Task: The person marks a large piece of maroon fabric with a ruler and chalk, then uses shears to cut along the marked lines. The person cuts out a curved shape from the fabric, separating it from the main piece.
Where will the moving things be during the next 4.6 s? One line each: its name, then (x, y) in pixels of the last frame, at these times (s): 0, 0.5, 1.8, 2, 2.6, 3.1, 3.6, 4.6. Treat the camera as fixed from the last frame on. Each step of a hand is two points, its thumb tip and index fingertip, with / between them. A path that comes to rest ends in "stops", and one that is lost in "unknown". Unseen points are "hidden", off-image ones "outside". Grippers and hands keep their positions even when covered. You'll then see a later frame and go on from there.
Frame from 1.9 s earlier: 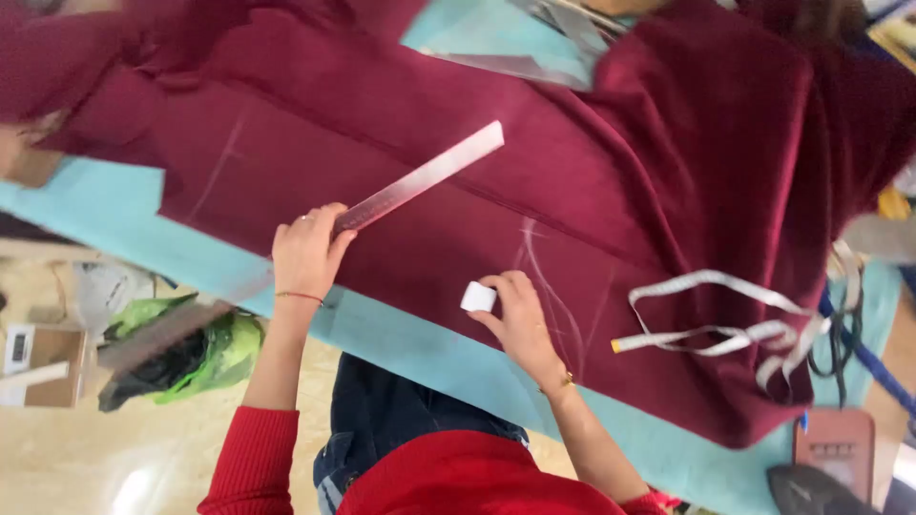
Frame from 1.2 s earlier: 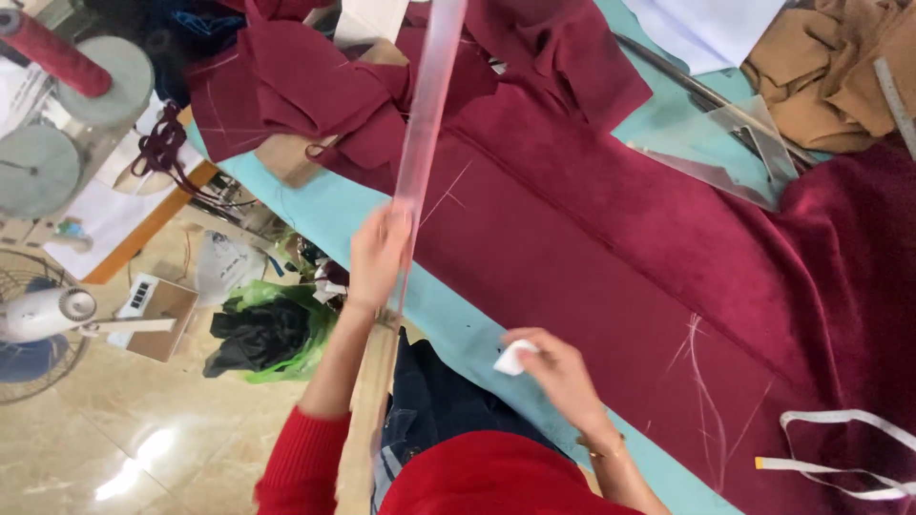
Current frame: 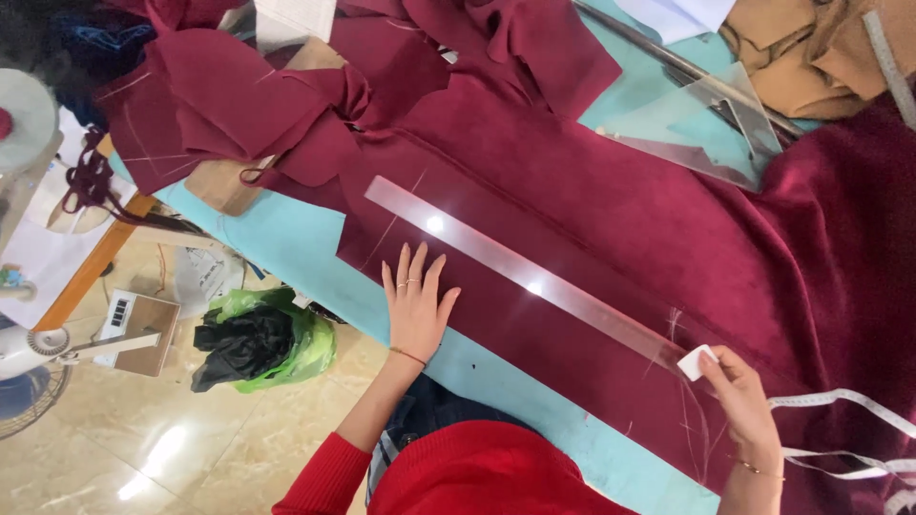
long clear ruler with red edge: (532, 276) (540, 280) (555, 278) (555, 278) (563, 284) stops
white square tailor's chalk: (698, 362) (703, 345) (757, 347) (749, 336) (427, 198) (476, 225) (607, 250) (500, 236)
left hand: (458, 285)/(442, 258) (455, 269)/(430, 232) (464, 273)/(434, 230) (464, 274)/(434, 231) (473, 262)/(433, 231) (487, 257)/(434, 224) (552, 302)/(525, 274) (517, 267)/(453, 236)
right hand: (701, 359)/(695, 364) (704, 339)/(694, 348) (770, 344)/(756, 349) (762, 331)/(753, 339) (430, 200)/(420, 186) (486, 231)/(470, 223) (612, 257)/(609, 220) (498, 235)/(490, 229)

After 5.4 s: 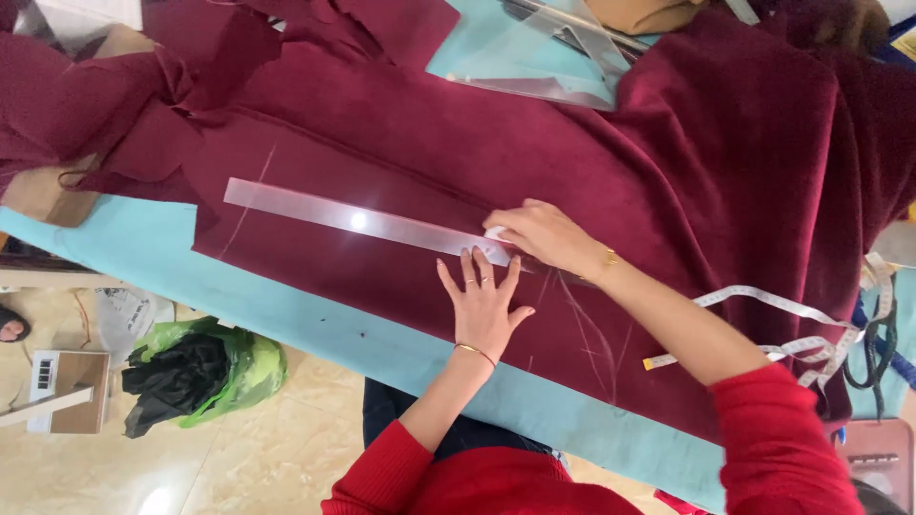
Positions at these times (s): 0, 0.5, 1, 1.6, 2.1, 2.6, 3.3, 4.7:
long clear ruler with red edge: (425, 236) (433, 236) (478, 335) (493, 405) (487, 419) (492, 417) (495, 425) (501, 421)
white square tailor's chalk: (498, 233) (624, 294) (524, 370) (455, 504) (458, 486) (470, 474) (557, 331) (491, 432)
left hand: (531, 311)/(516, 259) (496, 273)/(489, 243) (519, 354)/(508, 342) (506, 348)/(528, 310) (509, 345)/(534, 298) (509, 344)/(535, 301) (509, 346)/(536, 304) (494, 321)/(523, 273)
right hand: (496, 238)/(488, 236) (631, 298)/(617, 273) (515, 372)/(528, 367) (468, 503)/(447, 509) (471, 486)/(451, 489) (482, 472)/(462, 481) (557, 332)/(565, 333) (502, 439)/(487, 458)

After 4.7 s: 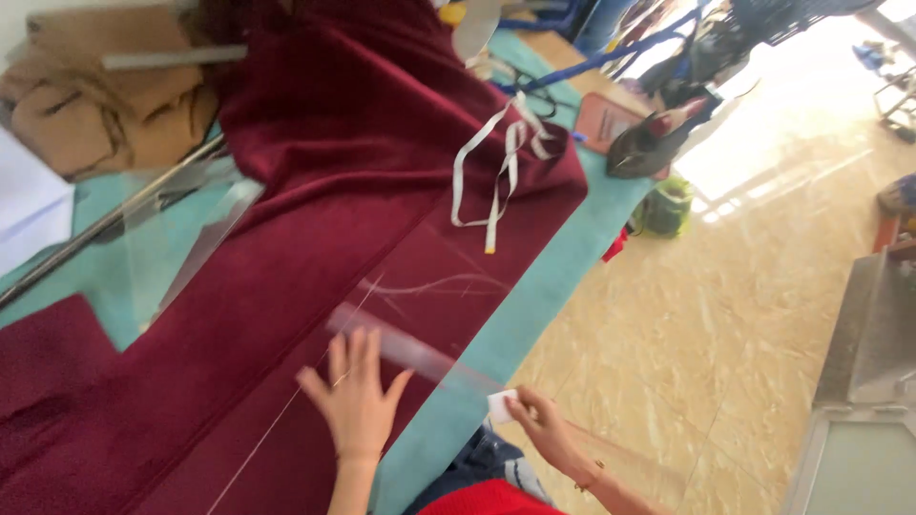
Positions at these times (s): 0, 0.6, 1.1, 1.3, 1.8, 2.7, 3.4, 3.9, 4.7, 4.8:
long clear ruler with red edge: (494, 396) (335, 419) (315, 418) (315, 420) (308, 416) (314, 408) (306, 425) (307, 421) (311, 411) (311, 411)
white square tailor's chalk: (502, 406) (330, 432) (357, 343) (414, 289) (421, 274) (321, 381) outside (274, 433) (304, 392) (331, 361)
left hand: (408, 371)/(374, 331) outside outside outside outside outside (261, 500)/outside (258, 491)/outside (399, 363)/(348, 360) (398, 363)/(344, 358)
right hand: (510, 399)/(522, 418) (325, 423)/(340, 418) (360, 336)/(370, 336) (417, 285)/(427, 287) (424, 270)/(430, 272) (322, 376)/(318, 376) outside (278, 434)/(283, 435) (309, 386)/(303, 404) (339, 353)/(331, 365)

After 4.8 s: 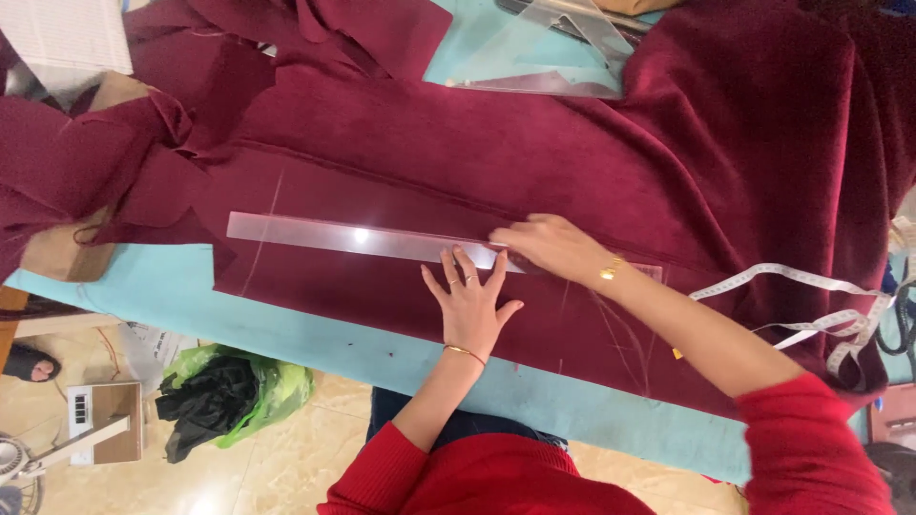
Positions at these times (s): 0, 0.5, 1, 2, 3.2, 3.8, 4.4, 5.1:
long clear ruler with red edge: (444, 249) (441, 250) (436, 247) (373, 257) (248, 297) (249, 302) (252, 303) (108, 268)
white square tailor's chalk: (498, 245) (587, 247) (538, 243) (505, 371) (292, 218) (282, 210) (268, 270) (264, 384)
left hand: (518, 304)/(503, 254) (558, 312)/(545, 265) (559, 309)/(549, 263) (386, 256)/(319, 221) (228, 295)/(222, 260) (229, 291)/(224, 256) (235, 292)/(224, 257) (34, 260)/outside
right hand: (508, 248)/(495, 246) (596, 251)/(584, 241) (546, 245)/(537, 244) (506, 366)/(508, 366) (277, 223)/(292, 200) (267, 210)/(280, 193) (257, 272)/(264, 256) (258, 379)/(264, 390)

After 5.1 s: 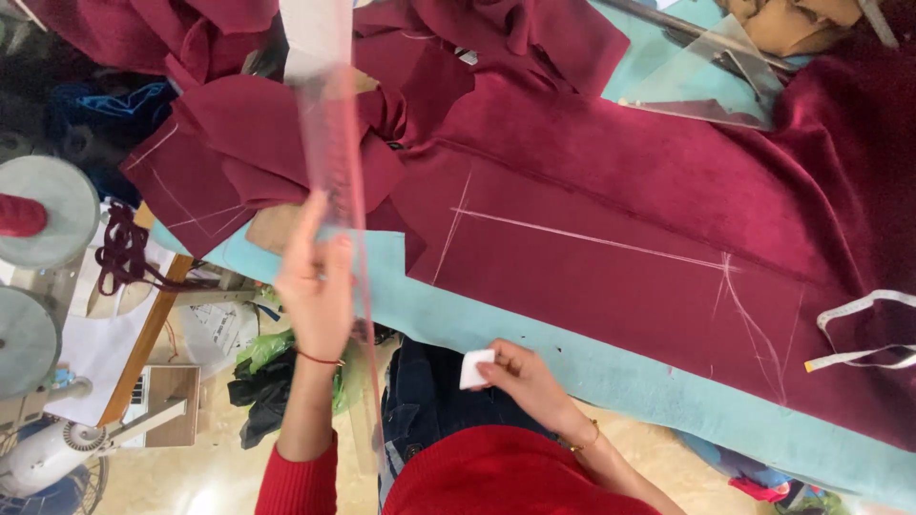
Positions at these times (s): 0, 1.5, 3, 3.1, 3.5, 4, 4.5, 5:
long clear ruler with red edge: (343, 250) (650, 165) stops
white square tailor's chalk: (477, 369) (734, 204) stops
large black-handled tailor's shears: outside outside hidden hidden (823, 484) outside (815, 490) (814, 482)
left hand: (342, 238)/(315, 197) (702, 370)/(714, 332) (711, 418)/(740, 379) (711, 420)/(741, 382) (737, 430)/(771, 392) (787, 447)/(784, 437) (811, 418)/(789, 398) (814, 417)/(788, 399)
right hand: (480, 364)/(484, 375) outside unknown

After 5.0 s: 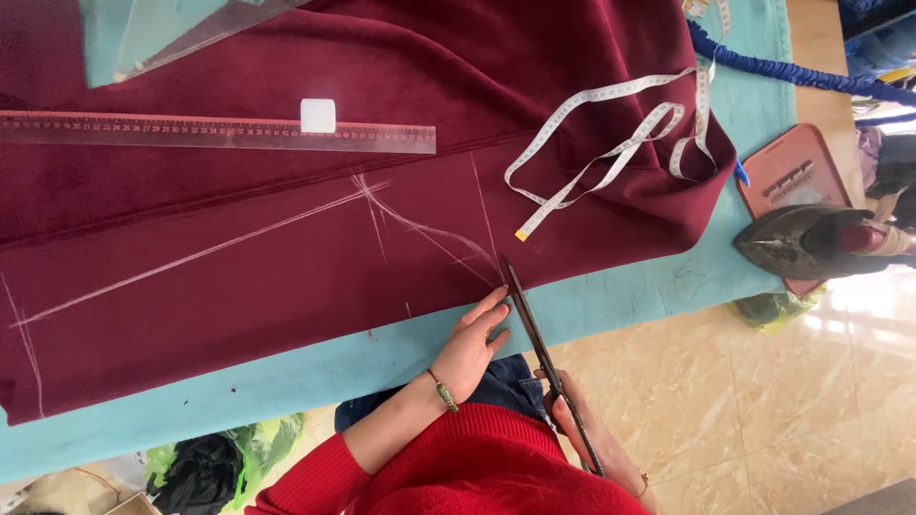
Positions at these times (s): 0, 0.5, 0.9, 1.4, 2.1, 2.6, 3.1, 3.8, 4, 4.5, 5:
large black-handled tailor's shears: (547, 366) (547, 356) (549, 347) (552, 340) (550, 312) (547, 287) (539, 263) (529, 251) (531, 247) (515, 249) (508, 257)
right hand: (557, 396)/(532, 377) (560, 376)/(542, 401) (564, 370)/(547, 388) (562, 356)/(565, 382) (560, 326)/(577, 351) (560, 298)/(583, 320) (549, 281)/(572, 281) (527, 275)/(546, 248) (528, 268)/(548, 246) (510, 270)/(530, 260) (507, 267)/(532, 281)

